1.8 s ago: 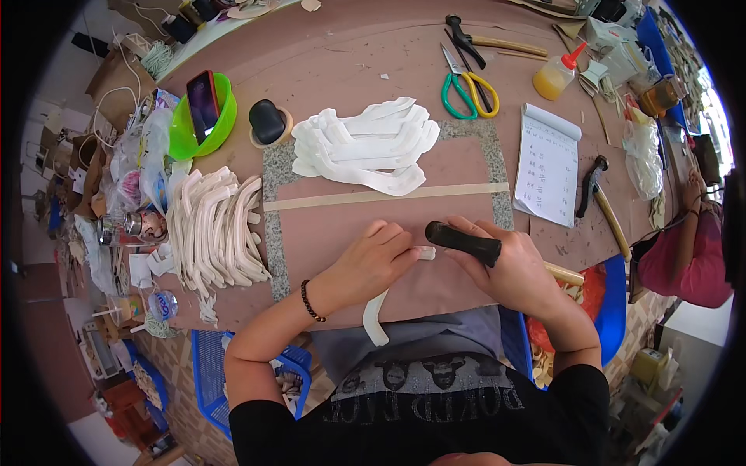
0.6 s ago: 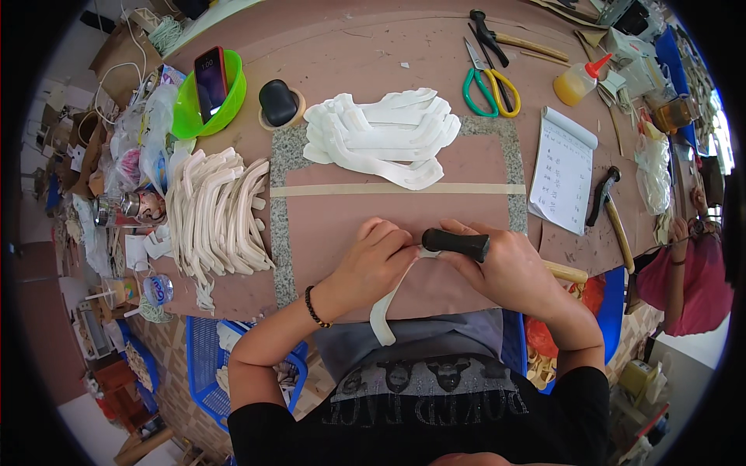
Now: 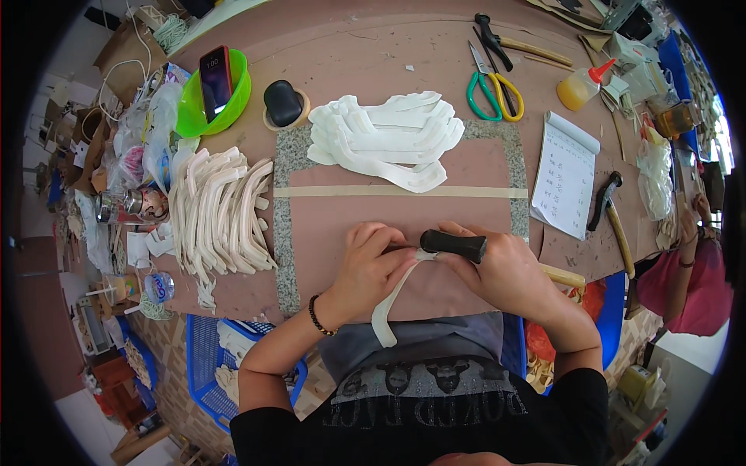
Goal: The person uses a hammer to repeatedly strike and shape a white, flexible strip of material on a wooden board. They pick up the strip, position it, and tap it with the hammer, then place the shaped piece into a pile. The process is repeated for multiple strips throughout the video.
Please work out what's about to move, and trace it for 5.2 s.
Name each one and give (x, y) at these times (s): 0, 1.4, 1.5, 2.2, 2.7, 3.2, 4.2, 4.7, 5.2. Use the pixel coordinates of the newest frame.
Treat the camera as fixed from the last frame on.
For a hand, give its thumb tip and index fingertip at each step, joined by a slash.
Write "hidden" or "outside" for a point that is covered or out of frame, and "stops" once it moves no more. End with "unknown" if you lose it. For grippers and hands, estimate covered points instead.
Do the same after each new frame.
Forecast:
black-headed hammer with wooden handle: (460, 246) (447, 248) (453, 247) (485, 242) (488, 249) (485, 243) (489, 241) (467, 244) (503, 244)
curved white strip: (397, 284) (413, 263) (417, 255) (439, 252) (447, 253) (444, 247) (437, 244) (436, 250) (448, 253)
left hand: (411, 265)/(408, 254) (403, 277)/(410, 260) (406, 280)/(414, 260) (413, 261)/(429, 247) (422, 258)/(438, 248) (417, 258)/(433, 248) (413, 246)/(422, 245) (417, 259)/(430, 254) (419, 272)/(437, 256)
right hand: (450, 260)/(444, 222) (444, 260)/(431, 223) (446, 262)/(431, 223) (470, 256)/(472, 215) (468, 255)/(487, 241) (467, 249)/(481, 237) (471, 254)/(473, 223) (462, 262)/(462, 232) (479, 256)/(483, 218)

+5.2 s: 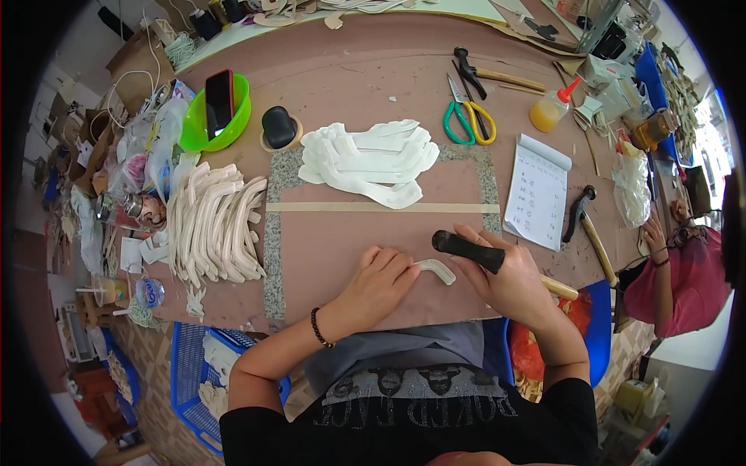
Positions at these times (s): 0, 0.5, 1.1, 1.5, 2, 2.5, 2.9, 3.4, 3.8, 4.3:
black-headed hammer with wooden handle: (476, 252) (469, 256) (461, 270) (440, 268) (427, 284) (461, 275) (438, 276) (432, 271) (429, 272) (437, 273)
curved white strip: (427, 266) (419, 268) (406, 272) (392, 281) (382, 284) (412, 276) (396, 286) (395, 287) (398, 284) (401, 280)
left hand: (400, 284)/(416, 269) (394, 290)/(406, 272) (385, 300)/(391, 277) (377, 306)/(382, 283) (372, 301)/(376, 288) (388, 289)/(401, 277) (385, 291)/(395, 278) (386, 290)/(388, 279) (387, 291)/(391, 278) (387, 295)/(392, 284)
right hand: (453, 263)/(457, 229) (451, 271)/(446, 236) (441, 283)/(430, 249) (427, 284)/(408, 248) (419, 290)/(403, 261) (449, 289)/(440, 255) (429, 289)/(417, 252) (422, 287)/(411, 252) (424, 286)/(409, 248) (424, 290)/(412, 246)

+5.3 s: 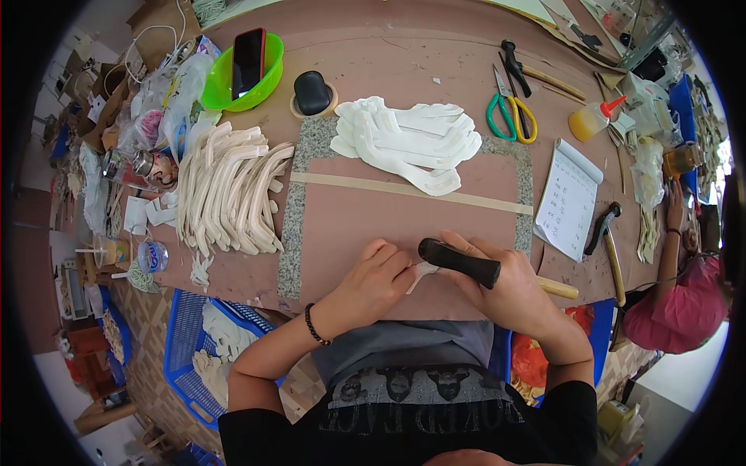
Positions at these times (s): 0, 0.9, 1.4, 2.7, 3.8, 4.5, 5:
black-headed hammer with wooden handle: (467, 264) (471, 265) (467, 266) (452, 268) (491, 263) (516, 230) (509, 242)
curved white strip: (424, 269) (428, 270) (450, 287) (417, 275) (467, 293) hidden hidden
left hand: (404, 282)/(410, 274) (410, 279)/(412, 270) (405, 285)/(419, 272) (413, 310)/(413, 285) (440, 288)/(443, 272) (243, 221)/(236, 217) (410, 183)/(416, 174)
right hand: (451, 279)/(445, 232) (452, 280)/(454, 240) (448, 279)/(448, 240) (437, 282)/(420, 240) (473, 273)/(476, 242) (497, 247)/(498, 231) (486, 255)/(491, 228)

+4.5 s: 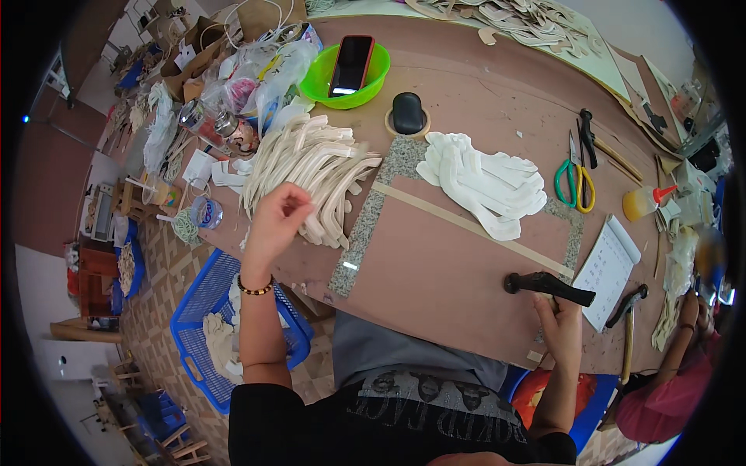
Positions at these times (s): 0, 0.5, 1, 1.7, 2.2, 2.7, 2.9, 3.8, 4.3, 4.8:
black-headed hammer with wooden handle: (555, 287) (546, 295) (549, 293) (530, 293) (524, 280) (515, 296) (515, 300) (558, 300) (549, 300) (524, 322)
curved white strip: hidden (476, 218) (460, 281) (423, 262) (433, 265) (427, 258) (425, 255) (493, 302) (500, 301) (484, 304)
left hand: (316, 210)/(310, 204) (475, 221)/(483, 214) (466, 290)/(468, 274) (476, 288)/(481, 275) (470, 298)/(483, 279) (459, 299)/(471, 286) (454, 295)/(468, 286) (487, 305)/(493, 298) (477, 317)/(493, 297) (456, 321)/(473, 299)
right hand: (535, 297)/(539, 283) (524, 302)/(534, 279) (526, 302)/(534, 277) (508, 301)/(519, 275) (506, 290)/(518, 263) (502, 300)/(510, 264) (501, 304)/(509, 265) (537, 303)/(551, 267) (528, 310)/(542, 275) (515, 322)/(525, 284)

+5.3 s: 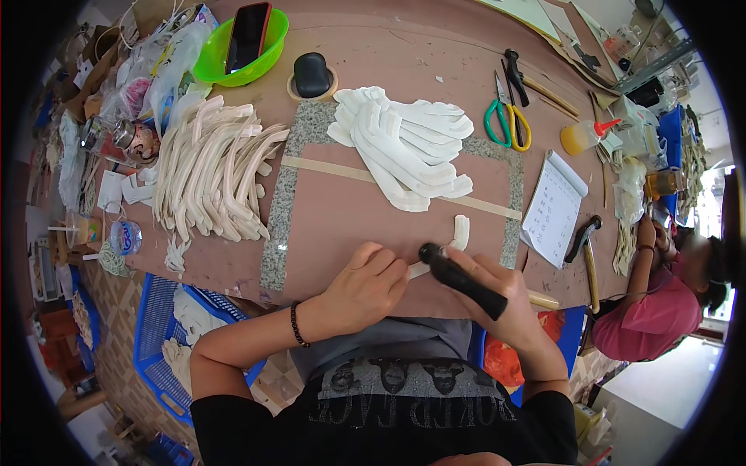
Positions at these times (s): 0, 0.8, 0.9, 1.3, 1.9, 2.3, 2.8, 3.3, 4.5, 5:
black-headed hammer with wooden handle: (469, 285) (485, 268) (480, 284) (459, 295) (446, 293) (443, 288) (459, 285) (481, 273) (473, 253) (459, 248)
curved white strip: (418, 269) (432, 267) (433, 266) (445, 255) (444, 253) (445, 249) (403, 281) (367, 292) (370, 288) (373, 287)
left hand: (393, 289)/(404, 269) (403, 293)/(412, 277) (399, 294)/(410, 277) (386, 294)/(394, 280) (375, 285)/(386, 273) (389, 311)/(391, 292) (407, 244)/(403, 222) (422, 254)/(428, 242) (405, 260)/(415, 251) (400, 258)/(409, 248)
right hand: (454, 285)/(452, 244) (465, 286)/(465, 244) (462, 291)/(460, 248) (452, 300)/(444, 260) (439, 307)/(425, 258) (424, 297)/(416, 259) (440, 296)/(442, 258) (458, 286)/(464, 253) (459, 267)/(458, 232) (448, 263)/(446, 227)

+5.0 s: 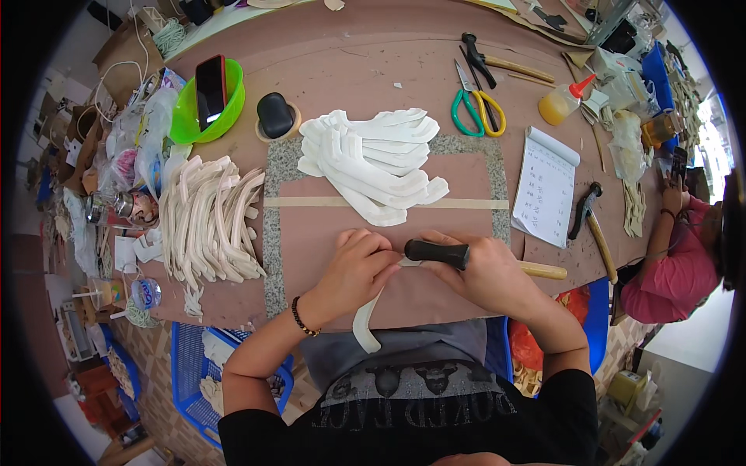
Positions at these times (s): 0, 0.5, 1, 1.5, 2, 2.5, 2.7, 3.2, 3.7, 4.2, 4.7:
black-headed hammer with wooden handle: (443, 253) (437, 248) (430, 250) (428, 248) (424, 248) (420, 249) (420, 250) (421, 247) (418, 257) (411, 250) (412, 243)
curved white strip: (371, 303) (370, 303) (371, 306) (365, 321) (370, 308) (365, 327) (365, 331) (366, 337) (390, 269) stops
left hand: (393, 271)/(398, 260) (392, 272)/(393, 261) (390, 273)/(392, 259) (385, 279)/(390, 266) (385, 276)/(387, 266) (386, 274)/(386, 261) (387, 277)/(386, 265) (386, 277)/(384, 265) (383, 277)/(385, 263) (379, 283)/(383, 270) (376, 269)/(382, 261)
right hand: (435, 269)/(426, 234) (424, 264)/(418, 231) (418, 263)/(413, 229) (418, 262)/(411, 226) (414, 263)/(406, 226) (412, 264)/(405, 229) (411, 265)/(404, 228) (409, 264)/(404, 226) (409, 269)/(400, 233) (405, 265)/(394, 229) (416, 258)/(417, 232)

